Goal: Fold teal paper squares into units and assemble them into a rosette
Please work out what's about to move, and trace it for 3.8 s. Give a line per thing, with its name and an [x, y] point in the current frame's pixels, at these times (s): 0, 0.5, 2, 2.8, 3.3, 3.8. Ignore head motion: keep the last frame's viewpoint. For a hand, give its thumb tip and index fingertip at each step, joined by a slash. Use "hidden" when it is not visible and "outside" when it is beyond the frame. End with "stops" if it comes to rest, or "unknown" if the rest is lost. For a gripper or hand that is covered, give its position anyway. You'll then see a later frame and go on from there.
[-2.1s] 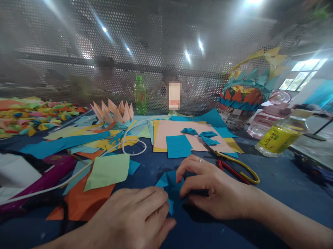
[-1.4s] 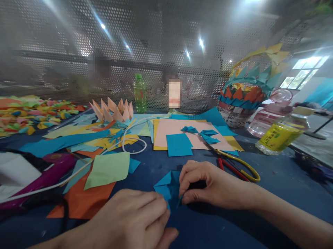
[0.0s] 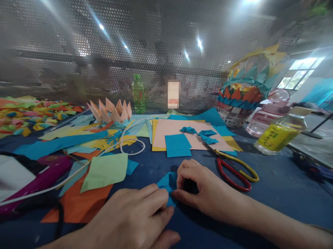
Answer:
left hand: [178, 227]/[169, 219] [175, 223]/[169, 218] [171, 220]/[172, 215] [173, 226]/[170, 214] [171, 220]/[164, 227] [173, 218]/[172, 217]
right hand: [174, 192]/[181, 194] [175, 196]/[183, 191] [175, 188]/[184, 192] [177, 196]/[181, 185] [195, 177]/[176, 168] [186, 174]/[172, 166]

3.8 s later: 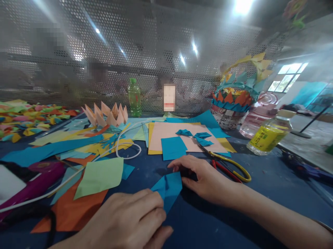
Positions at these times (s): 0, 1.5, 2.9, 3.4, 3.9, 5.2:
folded teal paper square: [169, 190] [164, 193] [163, 192] [163, 193] [162, 194] [167, 187]
left hand: [168, 221]/[168, 220] [142, 208]/[157, 223] unknown
right hand: [182, 177]/[168, 169] [170, 210]/[174, 206] [174, 200]/[175, 192] [171, 207]/[170, 191] [181, 207]/[172, 189] [179, 193]/[176, 194]

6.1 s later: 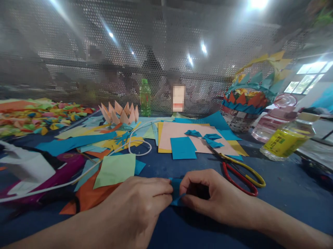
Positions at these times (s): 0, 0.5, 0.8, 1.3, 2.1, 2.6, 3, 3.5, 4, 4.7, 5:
folded teal paper square: [176, 191] [176, 192] [175, 191] [177, 189] [178, 190] [176, 188] [178, 191] [181, 193] [186, 198] [181, 192] [178, 191]
left hand: [154, 199]/[175, 207] [157, 207]/[170, 221] [154, 211]/[171, 219] [155, 206]/[177, 212] [157, 215]/[172, 219] [159, 211]/[169, 225] [155, 214]/[163, 227] [154, 210]/[175, 214] [169, 209]/[180, 215] [150, 207]/[179, 213] [154, 207]/[174, 215]
right hand: [184, 200]/[183, 202] [187, 200]/[182, 203] [188, 198]/[179, 204] [189, 200]/[182, 208] [204, 198]/[186, 212] [200, 206]/[181, 216] [202, 194]/[184, 204] [203, 187]/[185, 194] [197, 192]/[183, 191] [195, 201]/[187, 200] [192, 196]/[183, 198]

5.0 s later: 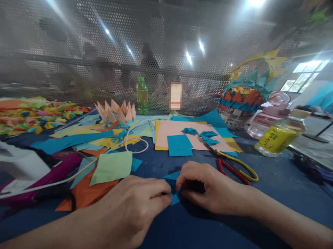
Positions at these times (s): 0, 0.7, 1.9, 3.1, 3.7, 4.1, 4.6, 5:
folded teal paper square: [173, 187] [175, 186] [174, 183] [176, 186] [174, 180] [173, 177] stops
left hand: [150, 201]/[169, 210] [151, 203]/[166, 215] [169, 202]/[173, 215] [153, 210]/[173, 208] [147, 202]/[171, 203] [146, 203]/[176, 196] [148, 199]/[169, 205] [146, 203]/[177, 194]
right hand: [187, 192]/[178, 194] [192, 191]/[185, 202] [197, 203]/[185, 210] [192, 180]/[182, 184] [186, 187]/[177, 189] [186, 186]/[177, 192] [191, 188]/[181, 196] [191, 190]/[182, 197]

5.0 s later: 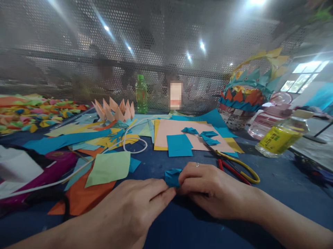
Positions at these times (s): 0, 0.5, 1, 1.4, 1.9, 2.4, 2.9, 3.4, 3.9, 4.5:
folded teal paper square: [173, 178] [174, 181] [174, 181] [179, 183] [179, 182] [176, 183] [177, 182] [177, 182] [178, 181] [177, 178]
left hand: [144, 207]/[176, 197] [146, 209]/[169, 207] [146, 211]/[164, 214] [142, 210]/[166, 212] [142, 206]/[176, 191] [144, 206]/[174, 200] [143, 207]/[178, 200] [142, 209]/[180, 201] [143, 208]/[180, 201] [153, 203]/[176, 204]
right hand: [191, 192]/[181, 200] [199, 195]/[184, 203] [195, 197]/[186, 205] [199, 176]/[177, 179] [191, 183]/[187, 186] [190, 189]/[182, 193] [197, 191]/[191, 201] [199, 192]/[191, 203] [202, 193]/[188, 202] [196, 206]/[187, 208]

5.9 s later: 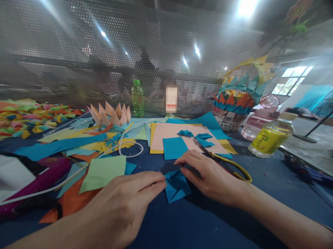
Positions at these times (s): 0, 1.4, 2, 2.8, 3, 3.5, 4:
folded teal paper square: [177, 185] [163, 193] [167, 173] [165, 171] [164, 169] [163, 171] [165, 173]
left hand: [141, 194]/[168, 186] [161, 181]/[160, 186] [160, 173]/[161, 173] [157, 182]/[159, 183] [160, 181]/[163, 161] [160, 183]/[161, 165] [159, 180]/[155, 186]
right hand: [183, 169]/[175, 168] [170, 183]/[168, 184] [175, 174]/[171, 170] [171, 181]/[174, 185] [172, 180]/[180, 188] [172, 181]/[177, 188] [172, 181]/[176, 187]

